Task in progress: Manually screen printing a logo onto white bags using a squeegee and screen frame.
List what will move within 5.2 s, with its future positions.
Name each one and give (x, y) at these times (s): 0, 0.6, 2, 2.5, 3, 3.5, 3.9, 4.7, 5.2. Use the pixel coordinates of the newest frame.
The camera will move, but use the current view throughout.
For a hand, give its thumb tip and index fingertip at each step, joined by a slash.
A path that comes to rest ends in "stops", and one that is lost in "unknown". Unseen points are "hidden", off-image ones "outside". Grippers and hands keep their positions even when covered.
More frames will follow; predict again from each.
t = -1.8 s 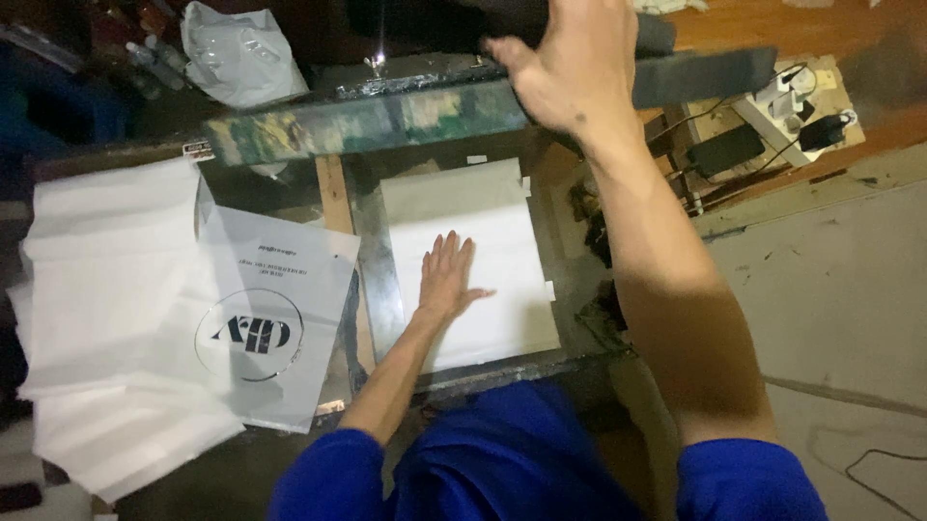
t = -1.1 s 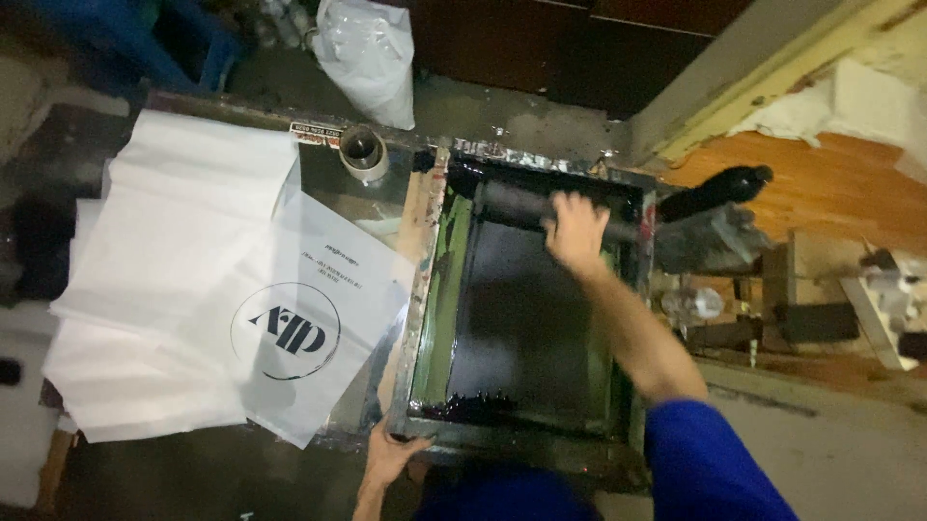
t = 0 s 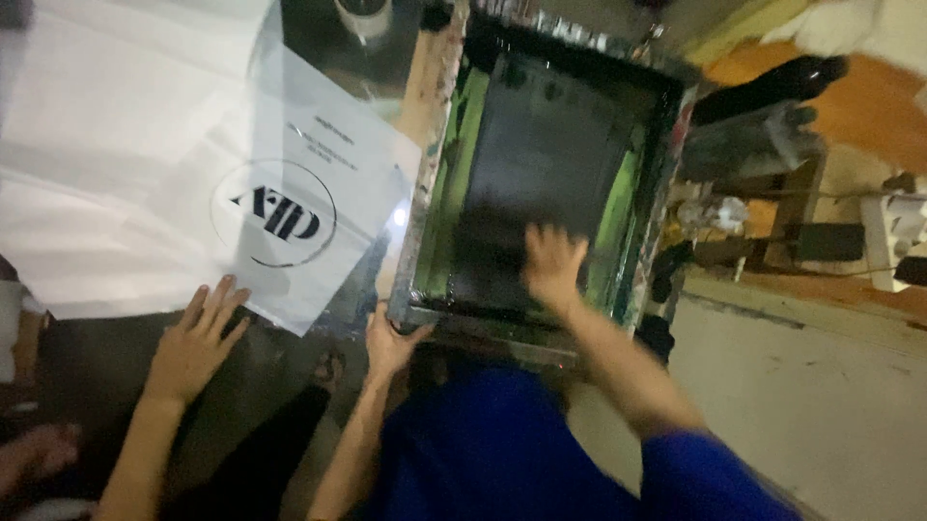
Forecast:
screen printing frame: (543, 181) (545, 197) hidden (556, 228) (541, 201) (538, 209) (560, 224) outside (748, 111)
black squeegee: (536, 253) (542, 224) hidden (576, 280) (531, 260) (566, 138) (563, 319) outside outside
white plastic bag: hidden hidden (327, 192) (290, 253) hidden hidden hidden hidden hidden
white plastic bag: hidden hidden (495, 350) (495, 350) (495, 350) (495, 350) (495, 350) (531, 235) (349, 204)
left hand: (433, 331)/(389, 305) (434, 338)/(415, 308) (191, 218)/(215, 207) (438, 334)/(404, 309) (403, 302)/(385, 304) (395, 307)/(387, 307) (402, 315)/(399, 300) (467, 309)/(465, 304) (239, 187)/(230, 158)
right hand: (529, 257)/(530, 231) (539, 238)/(540, 196) unknown

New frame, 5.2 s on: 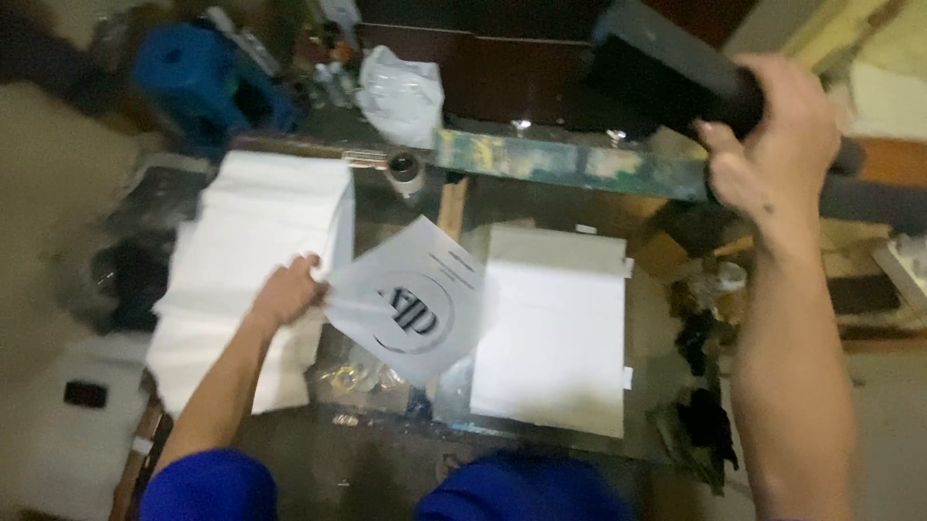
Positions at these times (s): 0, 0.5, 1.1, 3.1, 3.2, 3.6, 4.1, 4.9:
screen printing frame: (645, 177) (569, 294) (560, 283) hidden (656, 158) (669, 170) (641, 160) (554, 292)
black squeegee: (702, 80) (587, 347) (570, 235) hidden (737, 99) (711, 86) (690, 75) (570, 266)
white plastic bag: (406, 304) (344, 276) (344, 276) (344, 276) (344, 276) (344, 276) (344, 276) hidden
white plastic bag: (553, 329) (553, 329) hidden (489, 295) (492, 298) (493, 292) (420, 284) (332, 295)
left hand: (328, 295)/(323, 276) (476, 405)/(455, 360) (454, 400)/(440, 384) (440, 384)/(411, 370) (443, 386)/(417, 378) (429, 366)/(427, 373) (327, 320)/(315, 325) (465, 419)/(444, 396)
right hand: (706, 132)/(735, 70) (599, 369)/(601, 336) (564, 256)/(568, 233) unknown

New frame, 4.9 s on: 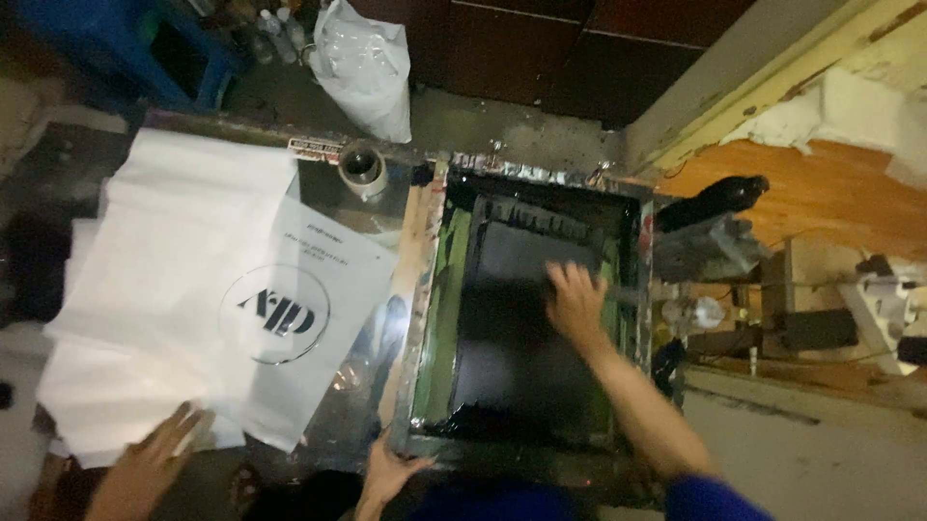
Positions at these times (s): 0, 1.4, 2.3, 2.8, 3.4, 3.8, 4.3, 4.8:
screen printing frame: (533, 311) (524, 285) (580, 333) (587, 169) (552, 324) (523, 319) (517, 313) (523, 325)
black squeegee: (553, 289) (545, 214) (647, 328) (722, 114) (647, 359) (518, 406) (536, 215) (522, 416)
white plastic bag: hidden hidden (512, 371) (482, 330) (278, 331) stops
left hand: (433, 452)/(410, 420) (432, 441)/(399, 414) (458, 419)/(449, 378) (391, 376)/(391, 371) (345, 394)/(329, 364) (418, 451)/(387, 417) (385, 412)/(384, 415) (393, 419)/(400, 420)
right hand: (547, 288)/(549, 266) (540, 238)/(542, 208) (661, 377)/(682, 327) (767, 152)/(742, 137) (653, 382)/(662, 355) (510, 423)/(513, 384) (538, 235)/(541, 209) (522, 430)/(527, 397)

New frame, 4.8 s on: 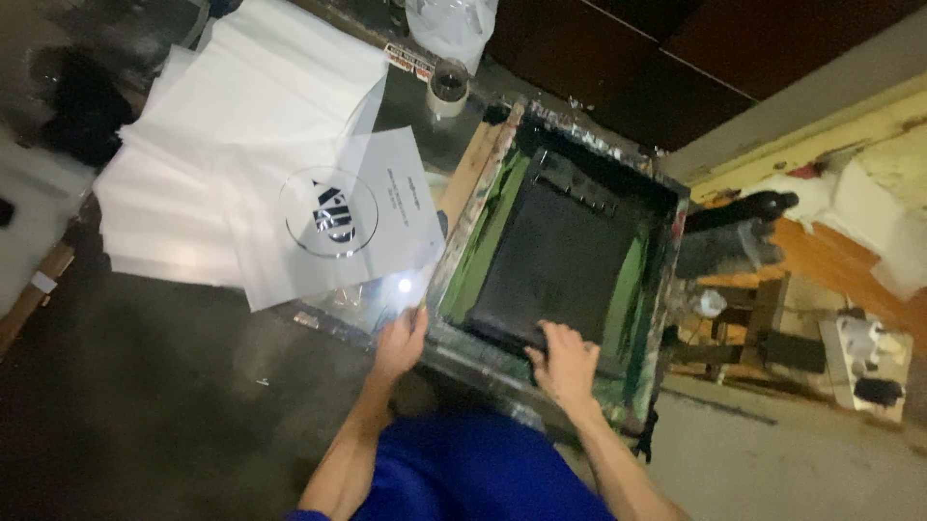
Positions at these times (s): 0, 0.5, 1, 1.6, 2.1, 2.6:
screen printing frame: (558, 260) (667, 207) (761, 89) (751, 126) (719, 139) (718, 142)
black squeegee: (533, 340) (779, 202) (895, 13) (860, 43) (825, 53) (817, 52)
white plastic bag: hidden (530, 295) (531, 294) (522, 293) (518, 284) (515, 285)
left hand: (422, 310)/(420, 320) (486, 311)/(483, 281) (469, 332)/(463, 318) (466, 310)/(452, 298) (434, 318)/(414, 307) (434, 323)/(415, 313)
right hand: (531, 351)/(541, 326) (750, 240)/(798, 199) (882, 44)/outside (844, 89)/(925, 27) (826, 106)/(898, 55) (812, 111)/(887, 58)

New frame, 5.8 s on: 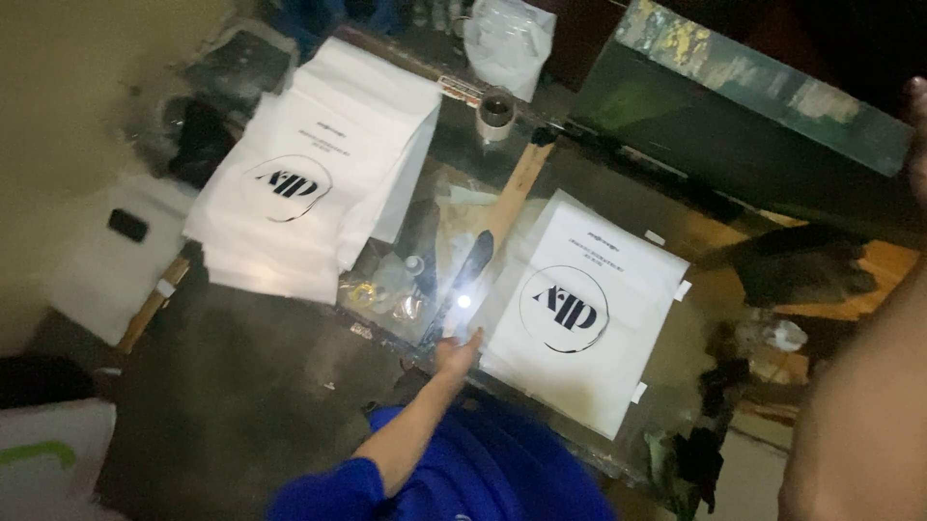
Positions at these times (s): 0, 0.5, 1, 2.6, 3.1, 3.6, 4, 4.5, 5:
screen printing frame: hidden hidden (666, 234) (606, 258) (604, 266) (590, 260) (606, 246) (603, 263) (645, 233)
black squeegee: hidden hidden (752, 276) (580, 343) (650, 191) (592, 320) (599, 281) (630, 229) (681, 290)
white plastic bag: (568, 308) (430, 269) (397, 259) (421, 238) (421, 238) hidden hidden hidden hidden
left hand: (479, 330)/(459, 340) (338, 278)/(327, 281) (422, 312)/(423, 302) (455, 307)/(454, 325) (447, 323)/(462, 334) (454, 309)/(454, 321) (449, 320)/(457, 336) (450, 320)/(463, 330) (475, 270)/(484, 266)

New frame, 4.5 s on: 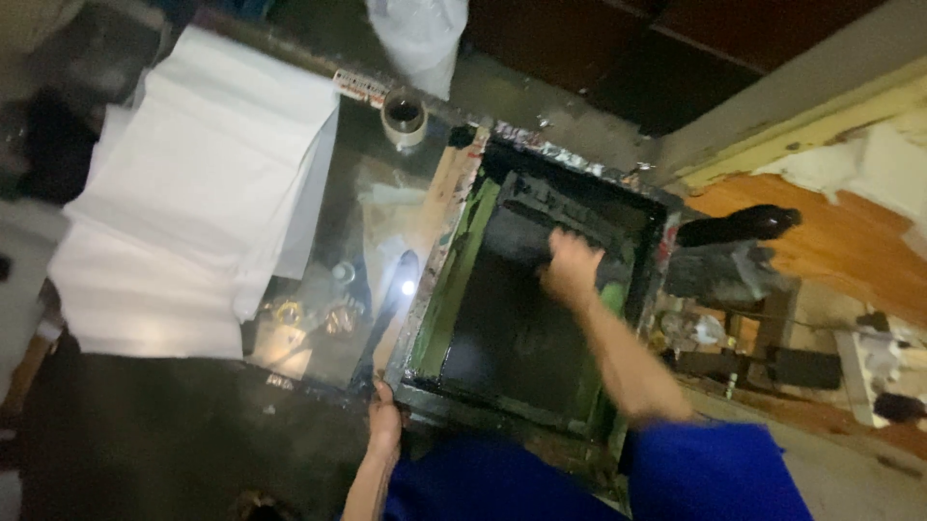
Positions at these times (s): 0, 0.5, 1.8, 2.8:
screen printing frame: (533, 289) (568, 303) (605, 267) (531, 270)
black squeegee: (558, 249) (608, 368) (721, 292) (561, 208)
white plastic bag: (479, 410) (479, 410) (295, 259) (291, 229)
left hand: (376, 375)/(394, 376) (391, 347)/(402, 334) (232, 240)/(203, 222) (382, 378)/(379, 389)
right hand: (542, 272)/(554, 235) (617, 398)/(643, 371) (714, 319)/(756, 283) (552, 237)/(564, 205)

